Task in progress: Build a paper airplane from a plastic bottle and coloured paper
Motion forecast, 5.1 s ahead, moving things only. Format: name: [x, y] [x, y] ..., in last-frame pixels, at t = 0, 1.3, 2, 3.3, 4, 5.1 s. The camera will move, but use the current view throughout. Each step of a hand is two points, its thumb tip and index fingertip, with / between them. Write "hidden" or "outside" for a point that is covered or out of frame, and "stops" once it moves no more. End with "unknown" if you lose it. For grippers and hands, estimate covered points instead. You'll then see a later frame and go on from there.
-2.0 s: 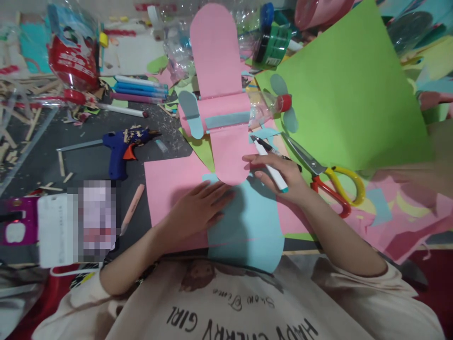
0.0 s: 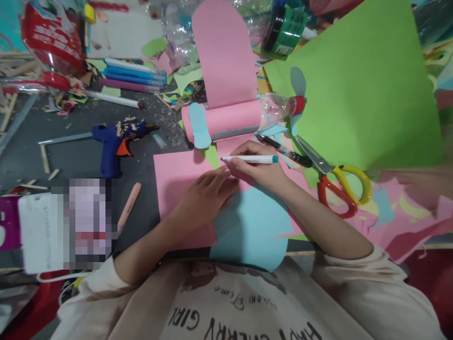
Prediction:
white marker with teal end: [250, 160] [272, 157] [285, 157] [279, 172] [268, 188] [277, 169]
left hand: [228, 193]/[235, 183] [227, 191]/[234, 183] [227, 191]/[232, 184] [224, 184]/[227, 184] [218, 179]/[225, 175] [221, 181]/[231, 174]
right hand: [228, 158]/[232, 163] [251, 155]/[251, 162] [264, 152]/[266, 160] [260, 167]/[257, 171] [249, 182]/[246, 187] [257, 165]/[254, 166]

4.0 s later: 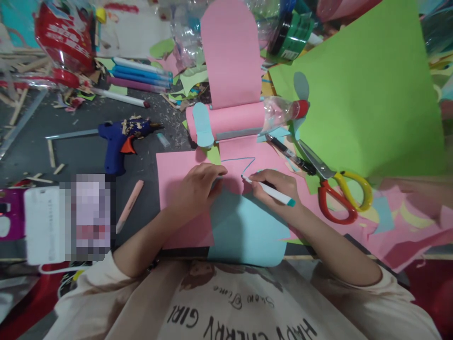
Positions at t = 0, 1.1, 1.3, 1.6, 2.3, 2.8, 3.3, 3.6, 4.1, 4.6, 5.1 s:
white marker with teal end: [269, 191] [278, 172] [268, 163] [265, 163] [263, 163] [263, 164] [262, 166] [263, 168] [264, 172] [264, 177] [263, 185]
right hand: [250, 184]/[247, 188] [259, 168]/[256, 169] [259, 161]/[250, 153] [256, 162]/[248, 153] [253, 162]/[246, 154] [253, 163]/[245, 157] [253, 164]/[246, 161] [253, 165]/[246, 163] [254, 168]/[246, 169] [254, 173]/[247, 181] [249, 183]/[246, 191]

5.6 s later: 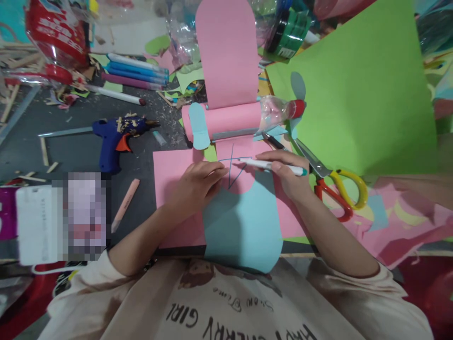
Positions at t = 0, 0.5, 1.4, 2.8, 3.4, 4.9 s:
white marker with teal end: [273, 166] [262, 158] [270, 165] [294, 171] [247, 174] [279, 186]
right hand: [266, 164]/[252, 163] [250, 160]/[241, 149] [258, 161]/[250, 166] [284, 154]/[273, 171] [239, 177]/[230, 172] [263, 186]/[260, 193]

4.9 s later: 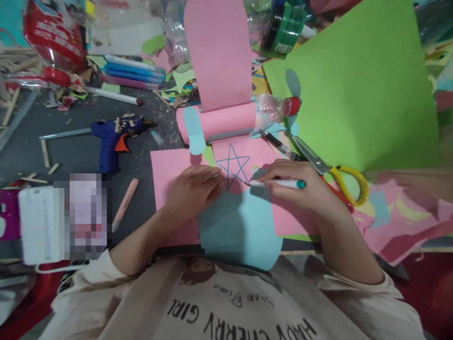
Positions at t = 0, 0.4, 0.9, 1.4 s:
white marker with teal end: [277, 183] [280, 184] [267, 178] [279, 182]
bottle airplane with pink paper wings: [229, 121] [229, 121] [227, 112] [228, 111]
left hand: [221, 180]/[223, 179] [220, 181]/[225, 179] [216, 177]/[223, 171] [214, 174]/[222, 172]
right hand: [262, 184]/[258, 191] [267, 182]/[265, 191] [253, 194]/[246, 173] [263, 177]/[251, 179]

